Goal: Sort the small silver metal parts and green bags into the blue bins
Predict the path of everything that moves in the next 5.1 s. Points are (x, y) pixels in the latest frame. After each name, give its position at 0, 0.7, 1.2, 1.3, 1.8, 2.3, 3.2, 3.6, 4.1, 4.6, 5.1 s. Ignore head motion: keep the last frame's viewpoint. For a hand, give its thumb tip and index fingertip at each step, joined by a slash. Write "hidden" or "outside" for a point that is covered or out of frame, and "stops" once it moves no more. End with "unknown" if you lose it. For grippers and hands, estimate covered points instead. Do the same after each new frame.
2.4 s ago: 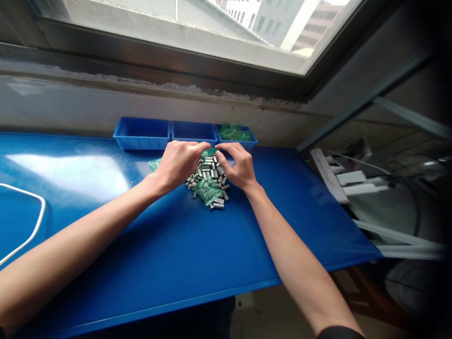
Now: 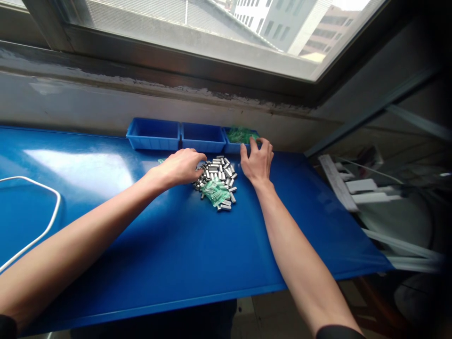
small green plastic bag: (161, 161) hidden hidden hidden (218, 153) (251, 126) (245, 135) stops
small green plastic bag: (215, 193) (215, 193) (215, 193) (215, 193) (215, 193) (215, 193) (215, 193) (216, 192) (223, 172) (227, 161) (260, 125)
left hand: (202, 170)/(207, 160) (190, 167)/(203, 157) (179, 161)/(193, 150) (180, 154)/(192, 143) (222, 145)/(221, 138) (214, 159)/(217, 155) (203, 158)/(211, 158) (204, 159)/(210, 160) (223, 162)/(213, 170) (225, 161)/(219, 165) (212, 155)/(212, 153)
right hand: (243, 146)/(248, 138) (212, 165)/(208, 164) (211, 167)/(208, 166) (213, 165)/(209, 164) (219, 158)/(221, 156) (253, 137)/(250, 130) (230, 157)/(232, 161) (216, 191)/(224, 183) (225, 164)/(230, 169) (231, 156)/(233, 160) (260, 132)/(257, 130)

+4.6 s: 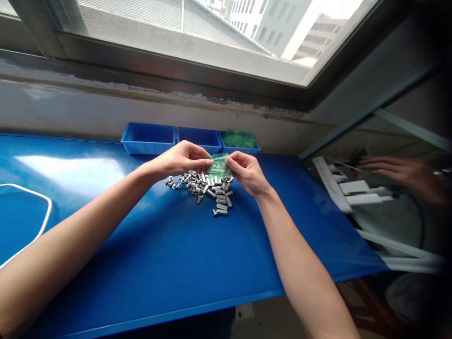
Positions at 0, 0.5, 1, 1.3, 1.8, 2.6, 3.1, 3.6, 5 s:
small green plastic bag: (220, 167) (253, 130) (236, 138) (226, 145) stops
left hand: (219, 166)/(214, 169) (207, 159)/(207, 157) (198, 166)/(200, 163) (195, 171)/(197, 171) (186, 176)/(192, 171) (183, 173)/(188, 172) (173, 170)/(180, 169) (173, 170)/(179, 167) (170, 157)/(174, 142)
right hand: (225, 160)/(228, 164) (254, 136)/(251, 134) (233, 146)/(232, 140) (230, 149)/(229, 140) (217, 163)/(214, 160) (208, 155)/(206, 162) (207, 163)/(205, 169) (208, 163)/(206, 170) (213, 154)/(207, 161)

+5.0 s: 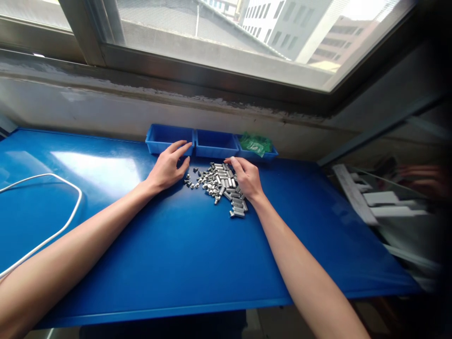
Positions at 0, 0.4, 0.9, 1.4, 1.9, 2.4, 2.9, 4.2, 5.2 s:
small silver screw: hidden hidden (195, 172) (193, 163) hidden hidden hidden hidden hidden
small silver screw: hidden hidden hidden hidden hidden hidden (191, 178) (191, 178) (189, 169)
left hand: (189, 158)/(193, 144) (193, 158)/(198, 144) (188, 173)/(199, 173) (194, 163)/(198, 162) (190, 145)/(190, 136) (194, 179)/(191, 176) (192, 172)/(189, 173) (189, 156)/(188, 154) (193, 169)/(185, 168)

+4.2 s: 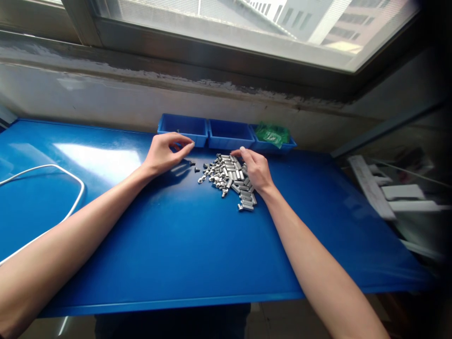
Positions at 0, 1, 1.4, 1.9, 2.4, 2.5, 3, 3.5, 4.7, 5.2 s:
small silver screw: (196, 170) (195, 160) (188, 140) hidden hidden hidden hidden hidden hidden hidden
left hand: (196, 146)/(194, 144) (199, 161)/(191, 160) (192, 142)/(188, 134) (194, 143)/(192, 130) (206, 187)/(197, 171) (205, 185)/(196, 173) (203, 175)/(204, 168) (202, 168)/(199, 166) (202, 171)/(203, 164) (201, 170)/(202, 170)

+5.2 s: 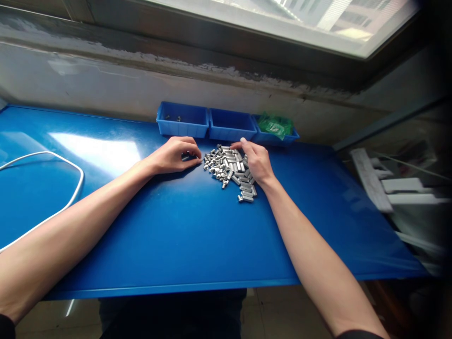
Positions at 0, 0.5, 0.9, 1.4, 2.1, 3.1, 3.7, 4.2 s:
left hand: (201, 161)/(202, 161) (203, 165)/(208, 158) (203, 161)/(206, 160) (200, 152)/(204, 147) (206, 152)/(204, 146) (208, 169)/(210, 167) (211, 153)/(207, 152) (199, 131)/(195, 114)

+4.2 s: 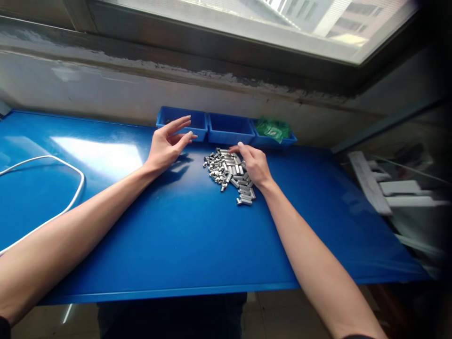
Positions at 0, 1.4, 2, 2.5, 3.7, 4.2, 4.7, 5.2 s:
left hand: (198, 135)/(194, 119) (206, 162)/(205, 160) (193, 132)/(190, 121) (208, 170)/(213, 164) (206, 161)/(209, 159) (191, 134)/(195, 127) (207, 166)/(210, 164) (205, 159)/(211, 157)

